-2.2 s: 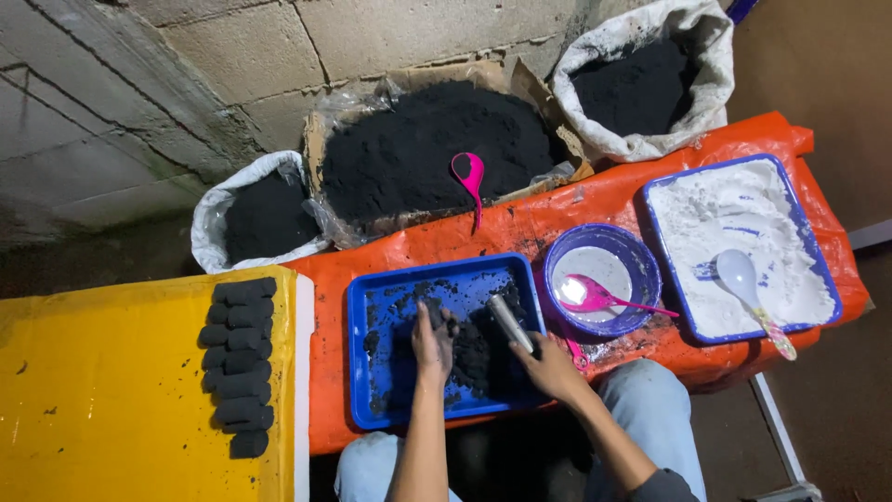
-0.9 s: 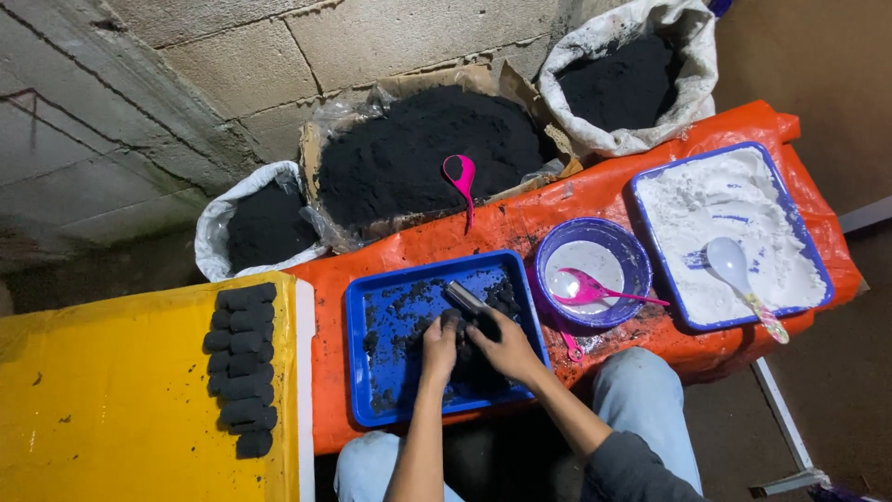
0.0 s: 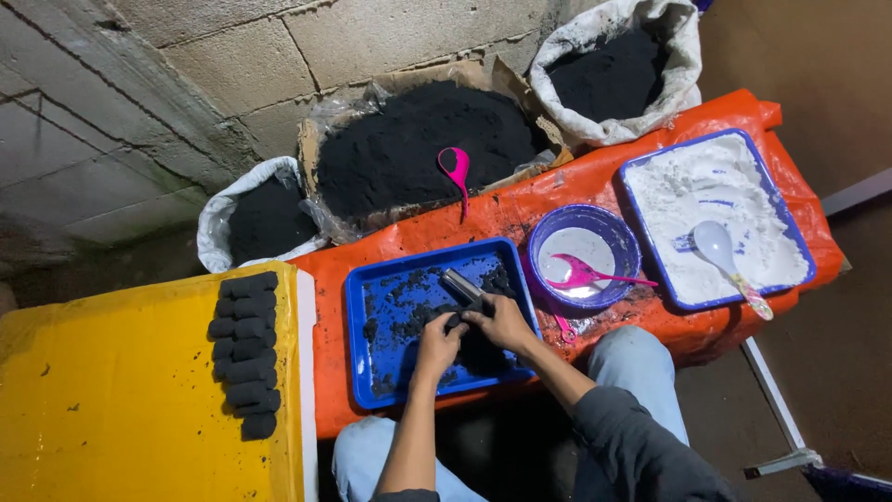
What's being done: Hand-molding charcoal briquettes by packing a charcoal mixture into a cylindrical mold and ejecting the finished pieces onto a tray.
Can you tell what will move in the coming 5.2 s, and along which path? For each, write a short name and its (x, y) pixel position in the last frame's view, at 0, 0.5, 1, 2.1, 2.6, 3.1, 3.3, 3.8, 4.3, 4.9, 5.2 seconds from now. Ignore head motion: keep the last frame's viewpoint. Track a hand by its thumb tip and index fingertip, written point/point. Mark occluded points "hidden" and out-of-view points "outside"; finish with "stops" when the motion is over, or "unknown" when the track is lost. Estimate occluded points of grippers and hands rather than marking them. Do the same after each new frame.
damp black charcoal mixture: (470, 339) (467, 343) (462, 335) (470, 326) (470, 322) (442, 327) (436, 327) (428, 317) (449, 328) (446, 331) (454, 328)
left hand: (466, 326)/(466, 318) (465, 330)/(455, 319) (461, 341)/(453, 315) (461, 286)/(456, 303) (457, 283)/(452, 302) (415, 297)/(420, 305) (408, 294)/(405, 300) (391, 303)/(390, 300) (408, 317)/(387, 299) (413, 329)/(409, 323) (445, 330)/(438, 310)
right hand: (462, 315)/(467, 313) (482, 335)/(485, 315) (470, 345)/(469, 337) (475, 323)/(472, 316) (475, 321)/(483, 317) (442, 350)/(438, 299) (430, 357)/(439, 325) (440, 304)/(451, 311) (470, 344)/(476, 305) (466, 343)/(470, 307) (452, 344)/(454, 312)

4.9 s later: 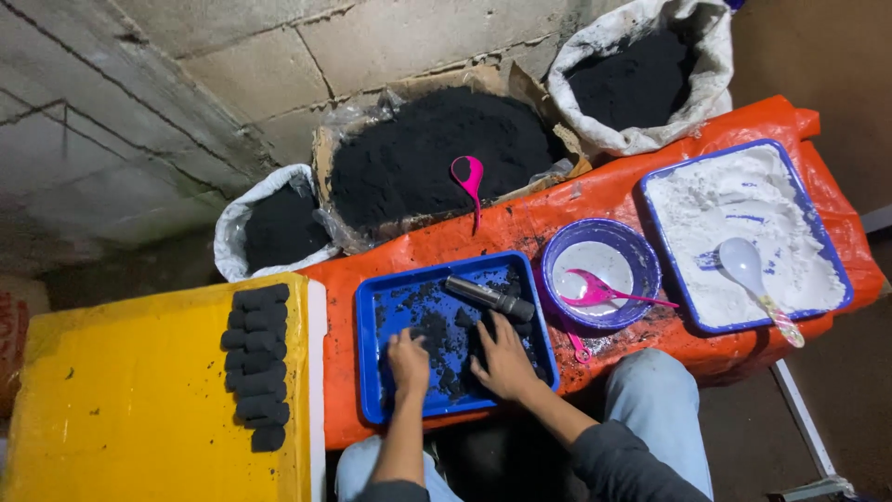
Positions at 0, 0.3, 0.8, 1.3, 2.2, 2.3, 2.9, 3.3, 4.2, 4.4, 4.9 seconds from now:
white spoon with patterned handle: (750, 278) (750, 278) (750, 278) (750, 278) (750, 278) (750, 278) (750, 278) (750, 278) (745, 272) (751, 271) (772, 278)
damp black charcoal mixture: (453, 347) (461, 344) (459, 349) (455, 351) (486, 337) (488, 337) (497, 345) (495, 354) (516, 351) (516, 351) (494, 341)
left hand: (421, 342)/(417, 335) (453, 346)/(446, 324) (428, 346)/(433, 332) (436, 329)/(437, 347) (474, 327)/(472, 313) (475, 329)/(471, 313) (481, 323)/(474, 312) (479, 338)/(476, 322) (689, 302)/(699, 286) (706, 308)/(716, 297) (685, 317)/(695, 307)
right hand: (473, 360)/(478, 322) (459, 359)/(462, 327) (427, 364)/(417, 312) (432, 352)/(447, 342) (485, 365)/(507, 325) (484, 369)/(510, 325) (521, 361)/(520, 353) (495, 345)/(499, 341) (744, 281)/(731, 279) (746, 290)/(736, 292) (466, 369)/(447, 363)

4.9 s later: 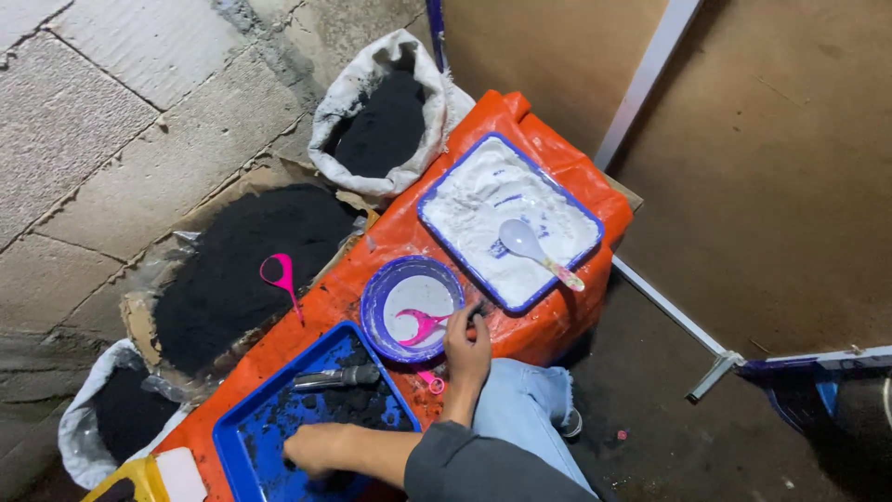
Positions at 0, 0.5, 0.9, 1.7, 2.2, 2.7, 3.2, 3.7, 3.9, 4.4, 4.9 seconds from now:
white spoon with patterned handle: (530, 247) (530, 247) (522, 244) (483, 248) (487, 244) (495, 234) (361, 371) (341, 426) (340, 429) (358, 412) (486, 255)
damp black charcoal mixture: (353, 414) (352, 423) (352, 423) (352, 423) (352, 423) (352, 423) (368, 413) (367, 435) (368, 441) (366, 432) (366, 431)
left hand: (474, 317)/(480, 303) (498, 289)/(499, 277) (506, 284)/(507, 269) (491, 289)/(489, 274) (484, 291)/(482, 277) (455, 304)/(451, 286) (347, 424)/(329, 409) (337, 434)/(332, 432) (341, 440)/(330, 432) (348, 454)/(328, 434) (356, 442)/(329, 427)
right hand: (313, 467)/(300, 469) (419, 282)/(420, 274) (537, 265)/(547, 259) (499, 267)/(502, 271) (504, 258)/(506, 270) (508, 253)/(511, 262) (391, 377)/(399, 382) (370, 431)/(376, 427) (373, 436)/(380, 432) (384, 415)/(391, 412) (494, 279)/(498, 285)

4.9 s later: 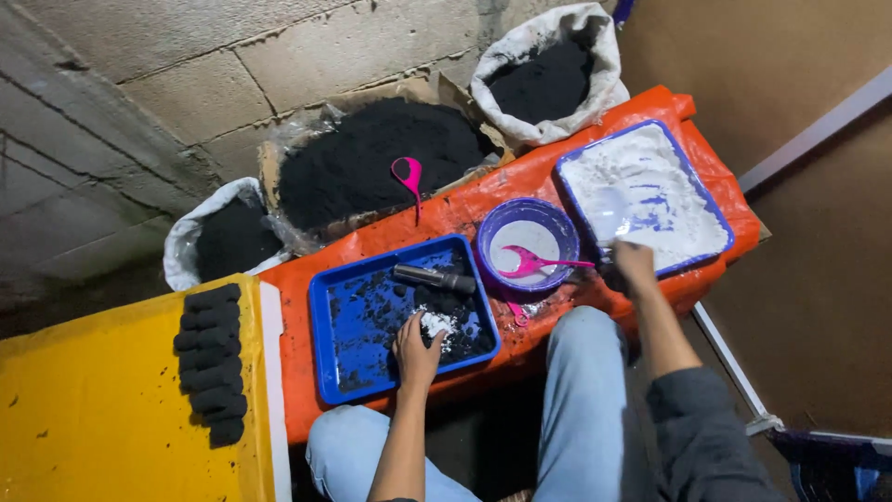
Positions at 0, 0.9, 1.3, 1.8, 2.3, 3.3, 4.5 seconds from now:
cylindrical metal mold: (433, 279) (433, 279) (433, 279) (433, 279) (433, 279) (433, 279) (472, 223)
damp black charcoal mixture: (449, 329) (442, 330) (420, 335) (429, 340) (421, 322) (430, 321) (443, 323)
left hand: (444, 331)/(421, 311) (428, 323)/(420, 316) (409, 321)/(401, 319) (396, 310)/(396, 313) (396, 318)/(393, 305) (406, 307)/(408, 300) (412, 307)/(411, 303)
right hand: (610, 244)/(607, 253) (461, 305)/(465, 291) (413, 350)/(406, 306) (407, 304)/(421, 309) (419, 332)/(408, 296) (431, 312)/(429, 299) (481, 218)/(476, 201)

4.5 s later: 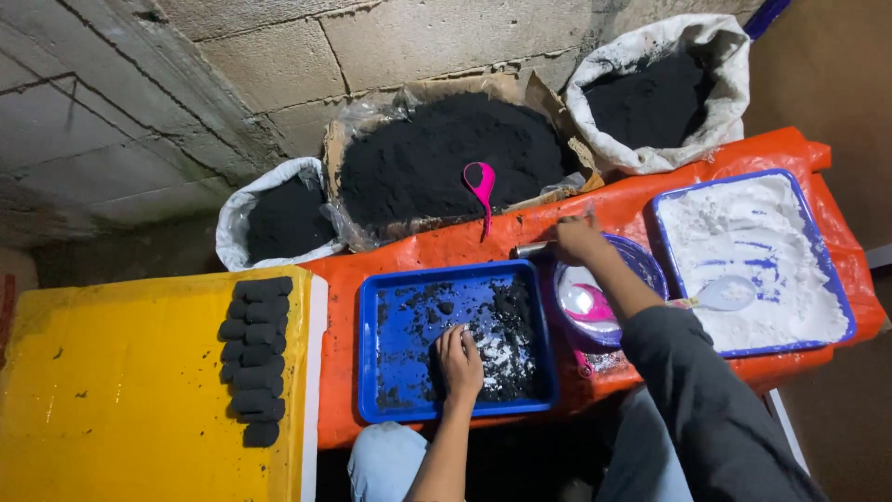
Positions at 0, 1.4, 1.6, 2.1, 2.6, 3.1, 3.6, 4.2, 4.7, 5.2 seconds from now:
damp black charcoal mixture: (495, 356) (481, 349) (492, 357) (496, 360) (489, 359) (477, 355) (475, 346) (475, 348) (468, 346) (487, 358)
left hand: (466, 334)/(465, 327) (459, 337)/(463, 323) (479, 337)/(473, 325) (487, 326)/(486, 329) (487, 310)/(477, 331) (451, 301)/(456, 310) (462, 319)/(461, 314) (460, 319)/(452, 312) (442, 310)/(432, 302) (474, 334)/(473, 331)
right hand: (553, 245)/(550, 224) (487, 341)/(486, 320) (496, 368)/(498, 336) (491, 354)/(497, 339) (493, 349)/(492, 341) (471, 363)/(470, 332) (481, 302)/(480, 309) (467, 397)/(469, 330) (467, 342)/(483, 345) (495, 360)/(493, 344)

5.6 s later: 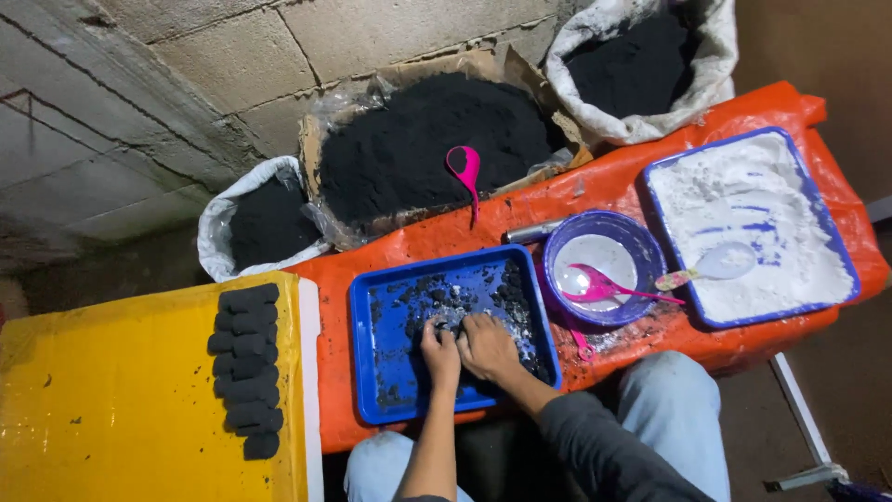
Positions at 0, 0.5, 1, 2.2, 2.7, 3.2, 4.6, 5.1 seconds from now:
damp black charcoal mixture: (467, 342) (463, 332) (494, 332) (468, 341) (462, 336) (472, 343) (474, 332) (477, 343)
left hand: (444, 334)/(442, 318) (440, 334)/(440, 319) (494, 340)/(484, 313) (445, 303)/(448, 301) (423, 309)/(424, 307) (428, 317)/(436, 315) (458, 323)/(458, 317) (460, 318)/(460, 302)
right hand: (461, 337)/(465, 331) (459, 311)/(457, 289) (507, 298)/(491, 299) (467, 372)/(456, 314) (455, 325)/(472, 321) (487, 344)/(485, 321) (481, 337)/(482, 303) (469, 357)/(478, 328)

